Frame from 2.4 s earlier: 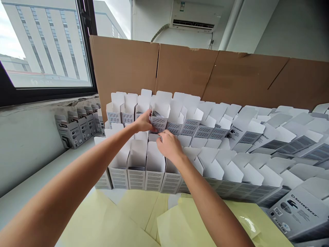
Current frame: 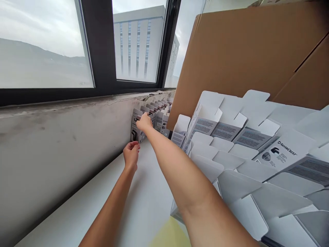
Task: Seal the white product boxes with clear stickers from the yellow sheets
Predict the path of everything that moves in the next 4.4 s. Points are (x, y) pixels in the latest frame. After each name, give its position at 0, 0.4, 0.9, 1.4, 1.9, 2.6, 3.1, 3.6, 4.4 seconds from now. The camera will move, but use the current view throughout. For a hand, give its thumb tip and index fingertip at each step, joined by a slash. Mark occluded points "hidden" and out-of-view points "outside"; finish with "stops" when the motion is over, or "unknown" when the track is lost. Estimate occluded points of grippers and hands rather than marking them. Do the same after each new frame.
white product box: (137, 128) (135, 139) (133, 214) outside outside outside stops
left hand: (139, 145)/(138, 144) (142, 150)/(126, 140) outside/(130, 212) unknown
right hand: (139, 123)/(142, 116) (136, 129)/(136, 128) unknown

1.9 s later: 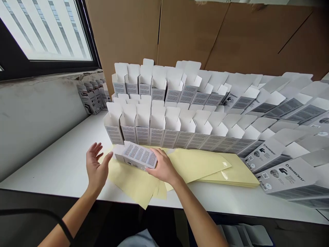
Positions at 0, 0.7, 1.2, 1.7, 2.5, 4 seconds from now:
left hand: (113, 151)/(98, 142) (176, 167)/(173, 151) (178, 164)/(175, 152) (179, 159)/(178, 152) (188, 170)/(193, 170) (181, 159)/(185, 161)
right hand: (147, 169)/(148, 148) (197, 180)/(194, 179) (191, 177)/(191, 187) (194, 176)/(191, 172) (191, 170)/(188, 170) (195, 164)/(190, 172)

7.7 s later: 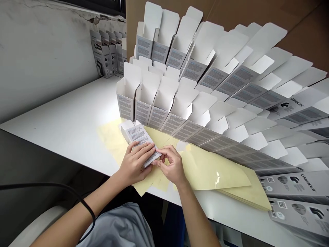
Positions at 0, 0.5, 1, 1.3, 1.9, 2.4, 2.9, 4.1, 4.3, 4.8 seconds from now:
white product box: (140, 141) (140, 140) (140, 140) (141, 139) (141, 140) (141, 141) (143, 150) (177, 37) (177, 42) (178, 47)
left hand: (152, 161)/(157, 149) (152, 161)/(157, 148) (152, 160)/(158, 148) (153, 160)/(159, 146) (153, 160)/(158, 147) (149, 163)/(154, 148) (141, 159)/(131, 139) (172, 49)/(176, 24) (172, 58)/(175, 41) (173, 65)/(176, 55)
right hand: (153, 161)/(155, 150) (152, 160)/(154, 147) (157, 152)/(155, 146) (149, 158)/(154, 147) (151, 159)/(155, 146) (156, 150)/(153, 145) (159, 167)/(152, 155) (184, 44)/(181, 47) (183, 50)/(183, 54) (187, 54)/(190, 44)

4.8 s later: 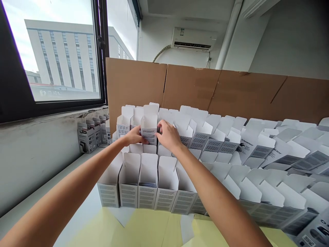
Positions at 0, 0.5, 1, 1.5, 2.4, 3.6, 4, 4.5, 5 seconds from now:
white product box: (85, 137) (85, 137) (85, 137) (85, 137) (85, 137) (77, 153) (55, 182) outside outside
left hand: (149, 143)/(149, 134) (150, 142)/(150, 133) (151, 142)/(148, 139) (146, 144)/(143, 141) (77, 149)/(78, 149) (77, 155)/(63, 153) (56, 176)/(55, 163) outside/(84, 244) outside/(72, 236)
right hand: (157, 134)/(156, 128) (157, 132)/(154, 128) (160, 130)/(159, 135) (157, 135)/(155, 137) (79, 153)/(80, 149) (70, 145)/(68, 144) (41, 176)/(28, 178) outside/(120, 236) outside/(153, 242)

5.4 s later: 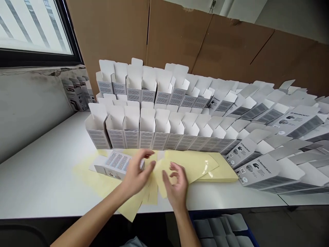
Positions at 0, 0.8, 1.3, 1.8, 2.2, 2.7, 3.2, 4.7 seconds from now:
yellow sticker sheet: (186, 167) (185, 162) (184, 160) (183, 158) (183, 159) (183, 159) (182, 162) (178, 163)
clear sticker: hidden hidden hidden hidden hidden hidden (178, 174) (161, 168)
left hand: (155, 162)/(155, 155) (172, 169)/(174, 163) (172, 167)/(176, 166) (171, 168)/(176, 166) (171, 169)/(176, 169) (169, 165)/(172, 168) (168, 164)/(172, 165) (139, 176)/(137, 162)
right hand: (165, 172)/(170, 163) (180, 171)/(178, 176) (176, 168)/(173, 171) (175, 170)/(172, 172) (174, 172)/(172, 174) (174, 172)/(171, 175) (178, 172)/(177, 180) (163, 168)/(161, 171)

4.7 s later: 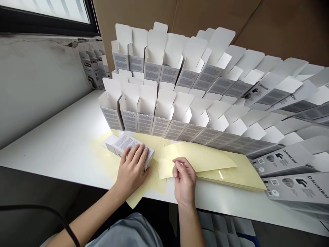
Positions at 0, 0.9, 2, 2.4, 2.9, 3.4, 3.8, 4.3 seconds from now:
white product box: (130, 148) (125, 146) stops
clear sticker: (174, 161) (147, 156) (146, 157) stops
left hand: (149, 164)/(148, 149) (143, 160)/(145, 149) (142, 160)/(143, 148) stops
right hand: (177, 161)/(174, 163) (147, 154)/(149, 159) (146, 157)/(146, 160) (146, 157)/(146, 160) (144, 158)/(145, 160) (142, 159)/(147, 149) (144, 154)/(145, 150) (140, 159)/(145, 151)

